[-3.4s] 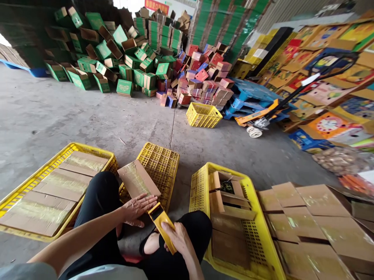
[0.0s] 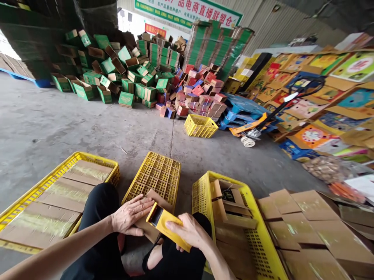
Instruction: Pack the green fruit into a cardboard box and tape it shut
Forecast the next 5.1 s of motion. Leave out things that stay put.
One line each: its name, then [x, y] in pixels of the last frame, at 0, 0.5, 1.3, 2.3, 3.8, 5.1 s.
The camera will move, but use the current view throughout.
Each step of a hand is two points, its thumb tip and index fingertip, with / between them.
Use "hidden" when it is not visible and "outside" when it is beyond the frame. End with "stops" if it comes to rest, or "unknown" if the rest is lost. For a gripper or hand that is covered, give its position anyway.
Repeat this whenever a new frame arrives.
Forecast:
small brown cardboard box: [153, 215] [154, 217] [157, 219] [158, 211] [159, 212] [160, 209]
yellow tape dispenser: [168, 226] [171, 231] [174, 232] [182, 227] [186, 236] [183, 237]
left hand: [142, 235]/[154, 207] [145, 225]/[156, 208] [151, 246]/[162, 210] [154, 240]/[166, 207] [160, 244]/[175, 214] [163, 237]/[174, 209]
right hand: [167, 221]/[174, 232] [170, 226]/[176, 239] [172, 227]/[180, 236] [180, 221]/[190, 229] [186, 229]/[192, 238] [184, 231]/[190, 241]

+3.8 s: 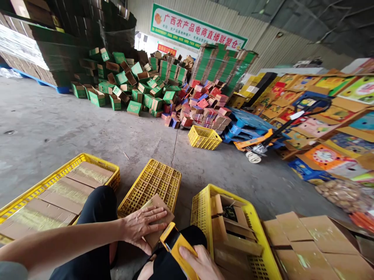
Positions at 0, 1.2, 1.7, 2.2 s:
yellow tape dispenser: [179, 250] [176, 252] [169, 247] [158, 227]
left hand: [151, 256]/[169, 224] [155, 248]/[169, 218] unknown
right hand: [180, 242]/[185, 254] [177, 245]/[183, 257] [168, 239]/[175, 250] [156, 219]/[161, 232]

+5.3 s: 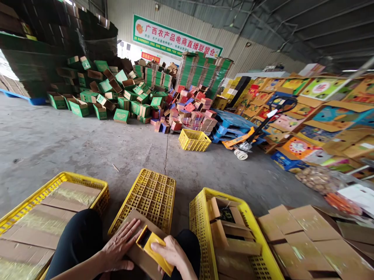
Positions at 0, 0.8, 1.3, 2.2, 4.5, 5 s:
small brown cardboard box: [140, 243] [142, 243] [141, 242] hidden [144, 240] [135, 228]
yellow tape dispenser: [155, 249] [158, 252] [160, 253] [165, 256] hidden [161, 258]
left hand: [133, 269]/[143, 230] [133, 270]/[145, 230] outside/[151, 236] unknown

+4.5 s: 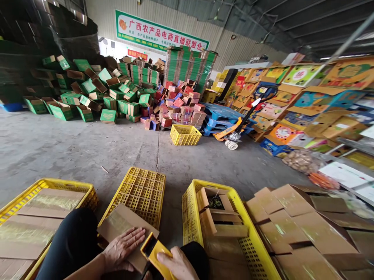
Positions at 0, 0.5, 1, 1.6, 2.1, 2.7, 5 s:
small brown cardboard box: [129, 236] [118, 225] [120, 222] [119, 221] [119, 220] [119, 220] [123, 225]
yellow tape dispenser: hidden [146, 251] [152, 256] [151, 256] [157, 263] [156, 265] [159, 213]
left hand: [133, 272]/[145, 237] [128, 263]/[139, 227] [127, 261]/[140, 228] [127, 275]/[142, 233] [127, 270]/[141, 233] [131, 279]/[146, 238] [122, 205]/[108, 195]

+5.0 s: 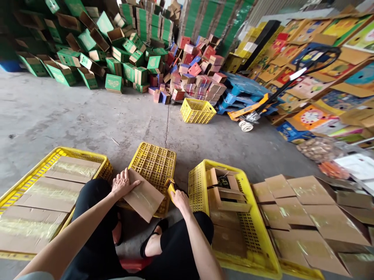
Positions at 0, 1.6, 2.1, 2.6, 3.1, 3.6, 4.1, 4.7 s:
small brown cardboard box: [141, 195] [142, 205] [143, 203] [147, 197] stops
yellow tape dispenser: [172, 187] [162, 175] stops
left hand: [139, 179]/[125, 168] [128, 200]/[123, 182] [132, 202]/[125, 182] [135, 197]/[130, 182] [138, 203]/[142, 192] [133, 196]/[129, 184] [139, 204]/[132, 185] [140, 208]/[143, 195]
right hand: [172, 191]/[173, 195] [163, 199]/[167, 192] [159, 194]/[164, 192] [161, 192]/[167, 186] [142, 205]/[142, 192] [155, 201]/[162, 191] [153, 208]/[161, 191] [151, 208]/[153, 195]

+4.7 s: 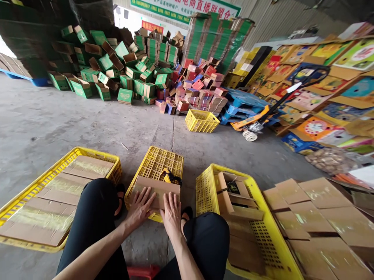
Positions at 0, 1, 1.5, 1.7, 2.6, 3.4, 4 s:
left hand: [152, 207]/[155, 194] [150, 210]/[151, 193] [152, 212]/[154, 197] [152, 214]/[156, 200] [152, 207]/[156, 195] [146, 197]/[146, 186] [141, 201]/[144, 191]
right hand: [162, 209]/[164, 195] [164, 207]/[168, 198] [156, 212]/[161, 199] [153, 215]/[157, 200] [156, 205]/[159, 193] [152, 200]/[156, 189] [150, 204]/[149, 194]

